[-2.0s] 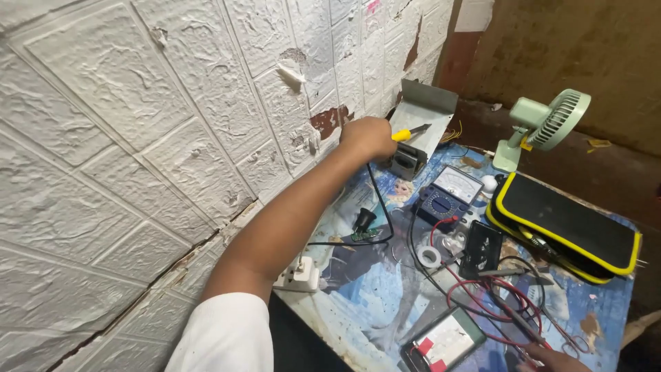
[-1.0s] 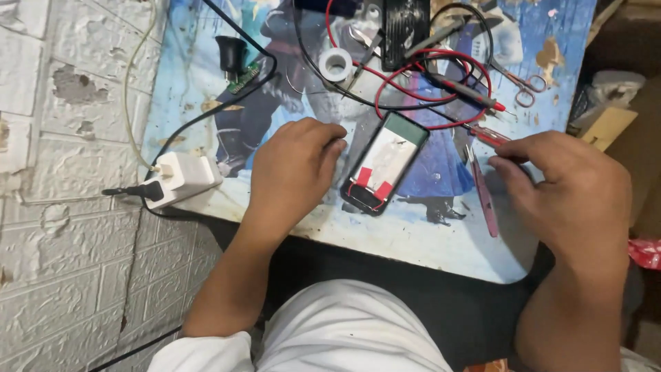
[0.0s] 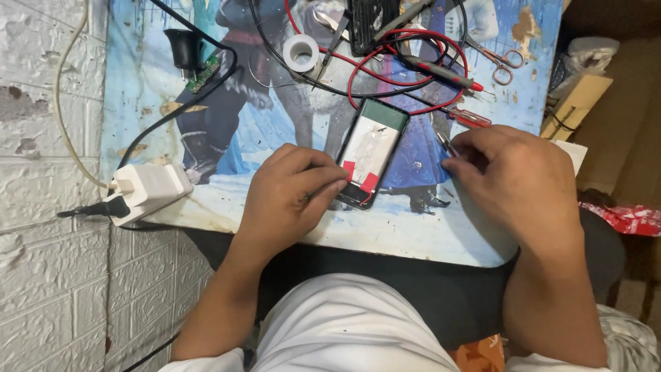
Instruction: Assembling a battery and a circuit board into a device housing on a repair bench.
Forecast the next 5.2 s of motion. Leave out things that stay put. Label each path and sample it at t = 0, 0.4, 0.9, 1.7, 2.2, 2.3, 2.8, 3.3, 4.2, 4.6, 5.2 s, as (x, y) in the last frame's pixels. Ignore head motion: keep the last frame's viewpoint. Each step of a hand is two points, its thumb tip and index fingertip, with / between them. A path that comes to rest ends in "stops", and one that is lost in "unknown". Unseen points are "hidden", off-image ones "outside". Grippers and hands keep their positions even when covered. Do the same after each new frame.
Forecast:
small metal scissors: (495, 58) (495, 58) (495, 58) (495, 58) (495, 58) (475, 61) (469, 71) (425, 148) (340, 184) (343, 181) (326, 174)
pink tweezers: (454, 157) (455, 160) (464, 169) stops
right hand: (451, 162)/(460, 151) (463, 140)/(471, 129) (530, 110)/(528, 100) (486, 123)/(486, 113) (508, 89)/(508, 75) (508, 73)/(508, 63) (500, 77)/(503, 60) (474, 131)/(484, 116) (400, 171)/(394, 161) (396, 172)/(391, 163) (406, 171)/(386, 158)

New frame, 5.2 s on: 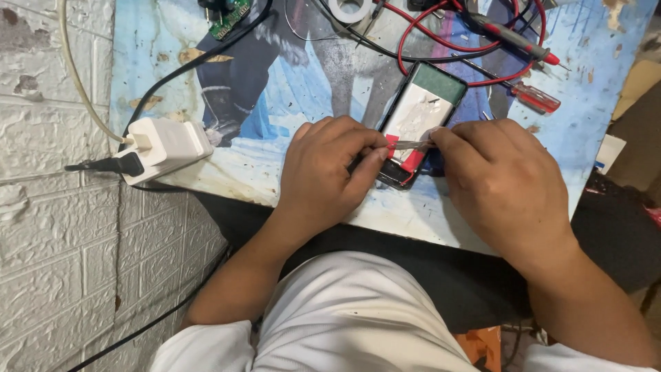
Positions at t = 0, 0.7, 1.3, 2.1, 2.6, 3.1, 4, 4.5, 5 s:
small metal scissors: (419, 145) (415, 172) (405, 177) (401, 172) (417, 151) (418, 148) (414, 150) stops
right hand: (457, 150)/(438, 133) (423, 208)/(421, 183) (408, 204)/(411, 186) (405, 203)/(411, 190) (445, 160)/(436, 143) (460, 149)/(437, 137) (433, 157)/(431, 148) (439, 161)/(435, 153) (439, 159)/(430, 145)

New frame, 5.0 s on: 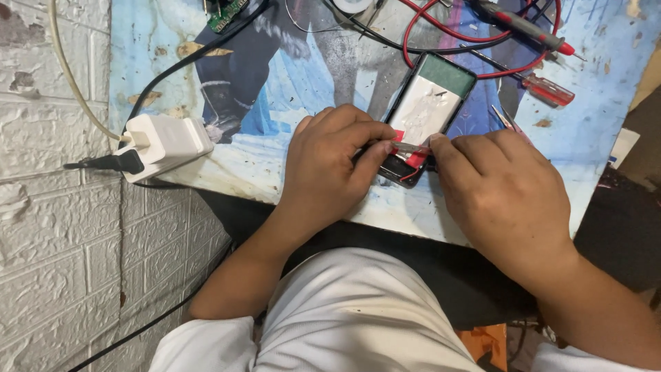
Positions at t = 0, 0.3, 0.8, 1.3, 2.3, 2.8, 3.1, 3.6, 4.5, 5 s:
small metal scissors: (419, 149) (418, 148) (419, 148) (418, 149) (424, 199) (441, 210) (438, 162) (421, 155) (416, 152) (415, 150)
left hand: (387, 143)/(392, 135) (383, 146)/(391, 139) (382, 149)/(391, 143) (380, 150)/(390, 146) (410, 185)/(414, 181) (428, 196)/(429, 199) (403, 154)/(405, 155) (394, 146)/(396, 145) (390, 150)/(390, 143) (389, 148)/(389, 144)
right hand: (444, 154)/(436, 139) (444, 150)/(436, 137) (442, 148)/(434, 135) (442, 148)/(432, 135) (439, 219)/(430, 204) (464, 213)/(425, 207) (498, 164)/(496, 152) (424, 166)/(440, 159) (445, 161)/(430, 143) (443, 154)/(427, 141)

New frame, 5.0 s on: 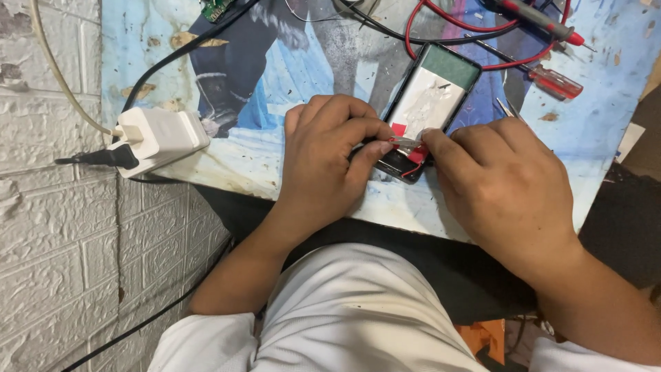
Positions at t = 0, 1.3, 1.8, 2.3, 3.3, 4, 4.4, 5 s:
small metal scissors: (416, 144) (415, 145) (424, 146) (420, 147) (417, 152) (488, 125) (480, 135) (472, 138)
right hand: (446, 148)/(429, 135) (449, 151)/(428, 129) (462, 137)/(447, 139) (439, 138)/(441, 143) (438, 148)/(437, 150) (503, 143)/(510, 135) (505, 146)/(516, 163) (476, 143)/(482, 142)

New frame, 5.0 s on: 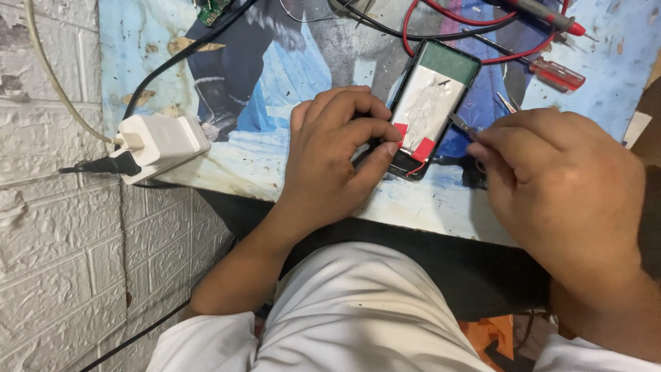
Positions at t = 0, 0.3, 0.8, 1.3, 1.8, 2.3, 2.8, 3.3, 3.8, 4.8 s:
black device housing with silver battery: (429, 109) (429, 109) (429, 109) (430, 113) (432, 112) (418, 109) (429, 109) (439, 54) (473, 73) (472, 100)
small metal scissors: (473, 134) (480, 137) (494, 141) (494, 141) (494, 141) (494, 141) hidden hidden hidden hidden
left hand: (393, 145)/(396, 141) (393, 144)/(394, 144) (324, 125)/(342, 95) (397, 156)/(390, 134) (432, 186)/(394, 102) (410, 170)/(381, 89) (390, 156)/(396, 85) (449, 79)/outside (492, 92)/outside (495, 81)/(486, 14)
right hand: (478, 139)/(483, 138) (410, 151)/(410, 133) (570, 99)/(572, 76) outside/(642, 86) (561, 130)/(588, 106) (480, 134)/(477, 120) (443, 128)/(493, 40) (517, 100)/(493, 84) (488, 130)/(483, 107) (443, 181)/(454, 116)

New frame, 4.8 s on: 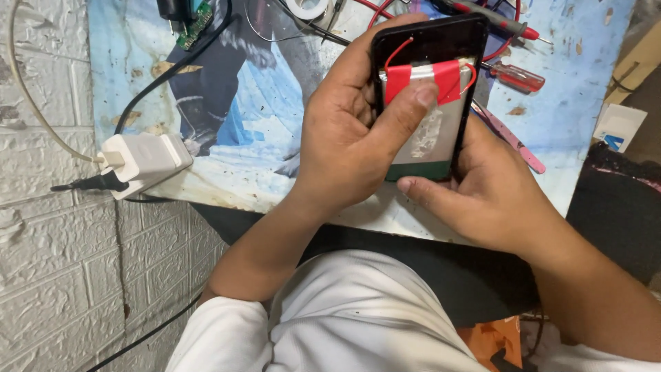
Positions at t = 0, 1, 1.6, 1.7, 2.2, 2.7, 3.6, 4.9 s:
black device housing with silver battery: (428, 105) (433, 93) (438, 102) (437, 101) (437, 108) (441, 109) (435, 99) (393, 85)
left hand: (427, 87)/(417, 26) (435, 134)/outside (418, 120)/(425, 51) (412, 117)/(428, 51) (391, 109)/(424, 65) (392, 115)/(413, 43) (419, 121)/(421, 67) (402, 99)/(398, 42)
right hand: (406, 184)/(415, 121) (431, 170)/(425, 106) (442, 159)/(418, 117) (440, 159)/(416, 126) (438, 165)/(416, 156) (459, 161)/(412, 135) (430, 165)/(415, 116) (408, 184)/(419, 173)

